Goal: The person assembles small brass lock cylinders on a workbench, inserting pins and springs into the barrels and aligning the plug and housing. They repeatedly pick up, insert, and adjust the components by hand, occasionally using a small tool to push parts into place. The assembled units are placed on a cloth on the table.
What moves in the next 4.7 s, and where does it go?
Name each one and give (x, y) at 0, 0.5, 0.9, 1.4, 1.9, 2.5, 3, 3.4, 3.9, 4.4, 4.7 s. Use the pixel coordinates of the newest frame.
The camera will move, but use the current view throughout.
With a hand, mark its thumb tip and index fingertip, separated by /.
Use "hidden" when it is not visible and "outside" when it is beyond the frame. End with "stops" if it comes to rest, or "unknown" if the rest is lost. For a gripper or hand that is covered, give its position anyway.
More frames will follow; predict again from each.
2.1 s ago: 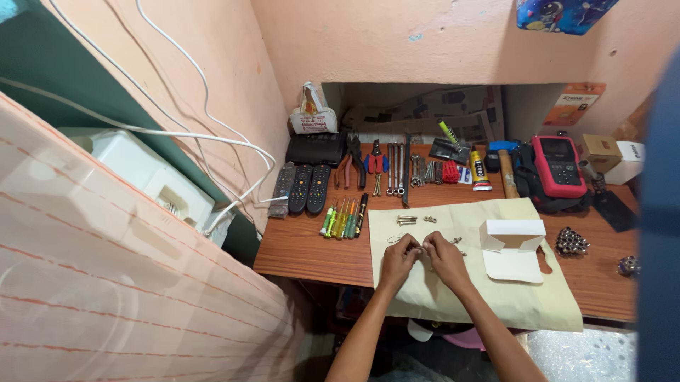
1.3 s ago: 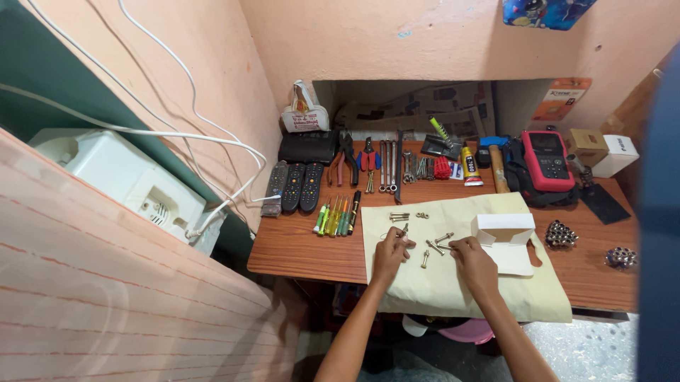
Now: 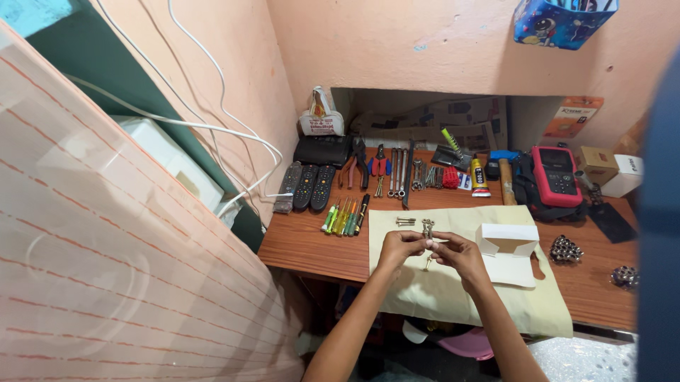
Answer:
brass bolt with nut: hidden hidden hidden (443, 248) (432, 229) hidden hidden hidden hidden hidden hidden
left hand: (430, 242)/(428, 240) (431, 243)/(430, 241) (432, 240)/(430, 239) (423, 244)/(423, 243) (424, 237)/(424, 235) (422, 236)/(423, 232) (424, 239)/(422, 236) (426, 240)/(424, 236) (422, 237)/(421, 235) (423, 232)/(428, 226) (422, 228)/(426, 229)
right hand: (434, 245)/(432, 235) (436, 244)/(434, 232) (438, 243)/(434, 231) (451, 250)/(446, 246) (434, 235)/(431, 223) (433, 233)/(429, 222) (429, 234)/(426, 223) (429, 236)/(428, 226) (425, 238)/(423, 230) (437, 234)/(434, 228) (436, 234)/(432, 228)

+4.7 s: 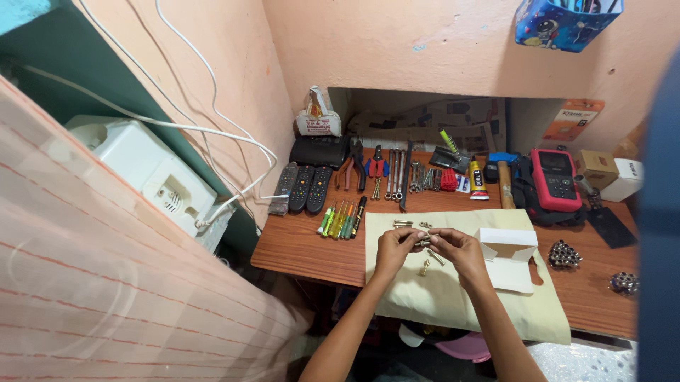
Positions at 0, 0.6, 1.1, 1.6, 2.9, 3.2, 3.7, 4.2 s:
bunch of brass bolts with nuts: (425, 240) (429, 239) (447, 251) (448, 253) (439, 239) (439, 237) (444, 241) (456, 242)
brass bolt with nut: (424, 267) (424, 267) (422, 269) (425, 248) (429, 236) hidden hidden hidden
left hand: (421, 232)/(425, 233) (423, 245)/(427, 232) (428, 266)/(419, 257) (426, 251)/(424, 247) (434, 238)/(431, 234) (430, 236)/(431, 232) stops
right hand: (435, 239)/(431, 233) (436, 240)/(433, 235) (456, 252)/(453, 246) (458, 256)/(455, 248) (439, 247)/(438, 233) (441, 245)/(440, 230) (447, 246)/(445, 234) (461, 248)/(460, 237)

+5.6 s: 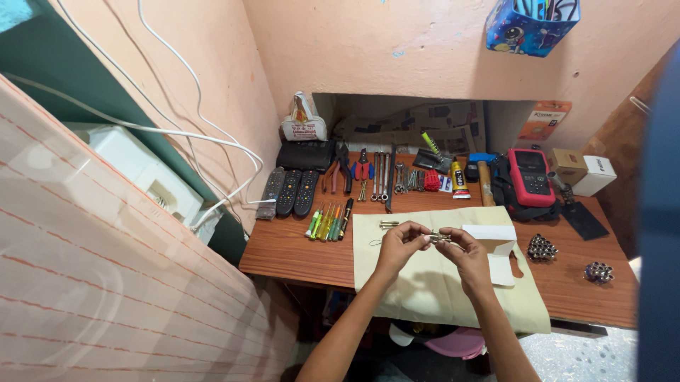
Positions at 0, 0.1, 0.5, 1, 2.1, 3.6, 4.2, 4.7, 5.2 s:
bunch of brass bolts with nuts: (439, 238) (439, 238) (436, 238) (425, 233) (407, 222) (391, 242) (361, 229) (341, 189) (321, 157)
left hand: (428, 237)/(429, 233) (430, 236)/(427, 233) (430, 236)/(425, 232) (422, 232)/(417, 227) (401, 220)/(404, 216) (388, 240)/(389, 237) (358, 228)/(360, 225) (338, 190)/(340, 187) (315, 158)/(317, 157)
right hand: (441, 244)/(441, 232) (440, 244)/(440, 232) (436, 243)/(436, 231) (430, 235)/(428, 227) (411, 223)/(408, 218) (395, 242)/(392, 239) (363, 231)/(362, 227) (342, 192)/(343, 189) (328, 152)/(328, 152)

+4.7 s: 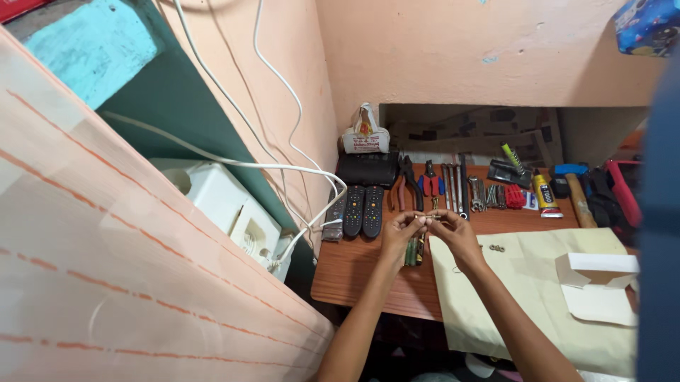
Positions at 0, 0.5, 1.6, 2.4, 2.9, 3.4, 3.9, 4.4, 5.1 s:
bunch of brass bolts with nuts: (426, 218) (403, 182) (363, 149) (362, 153) (388, 161) (434, 201) (486, 233) (537, 220) (606, 276)
yellow rubber band: hidden hidden (373, 128) (370, 123) (419, 157) (461, 201) (484, 236) (537, 232) (608, 278)
left hand: (422, 219)/(423, 215) (395, 183)/(396, 181) (355, 149)/(356, 149) (354, 153)/(355, 153) (379, 162)/(380, 161) (425, 199)/(426, 197) (477, 229)/(480, 227) (520, 214)/(521, 212) (600, 271)/(611, 266)
right hand: (429, 222)/(427, 218) (414, 178)/(409, 176) (370, 129)/(376, 130) (371, 123)/(375, 123) (419, 152)/(420, 149) (457, 197)/(455, 197) (480, 242)/(486, 224) (536, 249)/(535, 235) (615, 248)/(565, 275)

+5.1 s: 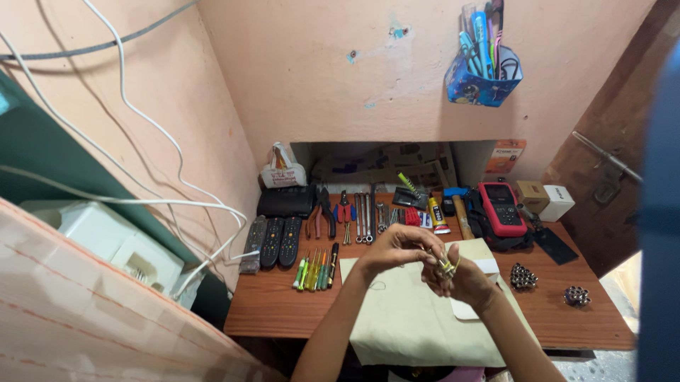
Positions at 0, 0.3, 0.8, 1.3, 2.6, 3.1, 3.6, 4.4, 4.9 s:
bunch of brass bolts with nuts: (446, 265) (437, 263) (426, 251) (426, 247) (427, 255) (407, 267) (391, 263) (395, 267) (402, 284)
yellow rubber band: (447, 266) (449, 266) (431, 254) (427, 247) (431, 257) (408, 268) (391, 264) (393, 267) (400, 284)
left hand: (431, 260)/(437, 255) (429, 260)/(437, 253) (419, 262)/(427, 253) (416, 257)/(418, 245) (430, 263)/(428, 249) (403, 270)/(402, 260) (381, 263)/(380, 252) (382, 264)/(383, 260) (385, 273)/(385, 270)
right hand: (459, 242)/(429, 270) (453, 247)/(423, 262) (430, 247)/(419, 246) (433, 250)/(423, 240) (442, 262)/(432, 246) (426, 264)/(413, 261) (403, 261)/(393, 257) (404, 266)/(396, 264) (407, 284)/(405, 279)

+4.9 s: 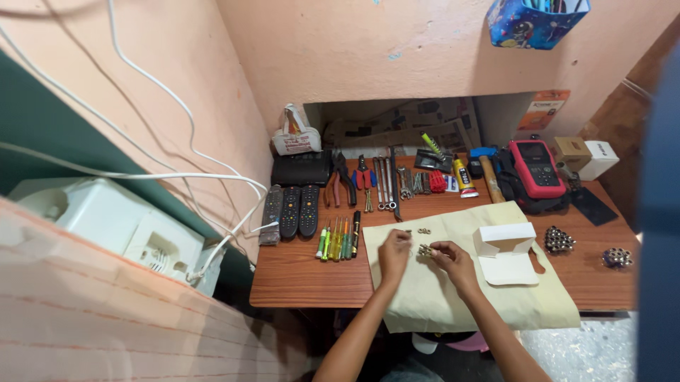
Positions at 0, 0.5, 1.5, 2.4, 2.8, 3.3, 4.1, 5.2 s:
small brass nut: hidden hidden hidden (423, 227) (416, 222) (407, 225) (406, 230) (405, 230)
left hand: (411, 241)/(411, 237) (400, 240)/(397, 229) (393, 238)/(399, 238) (391, 228)/(389, 228) stops
right hand: (434, 251)/(431, 246) (450, 247)/(448, 237) (442, 245)/(445, 234) (425, 229)/(426, 224) (425, 216)/(422, 218) (411, 227)/(407, 221) stops

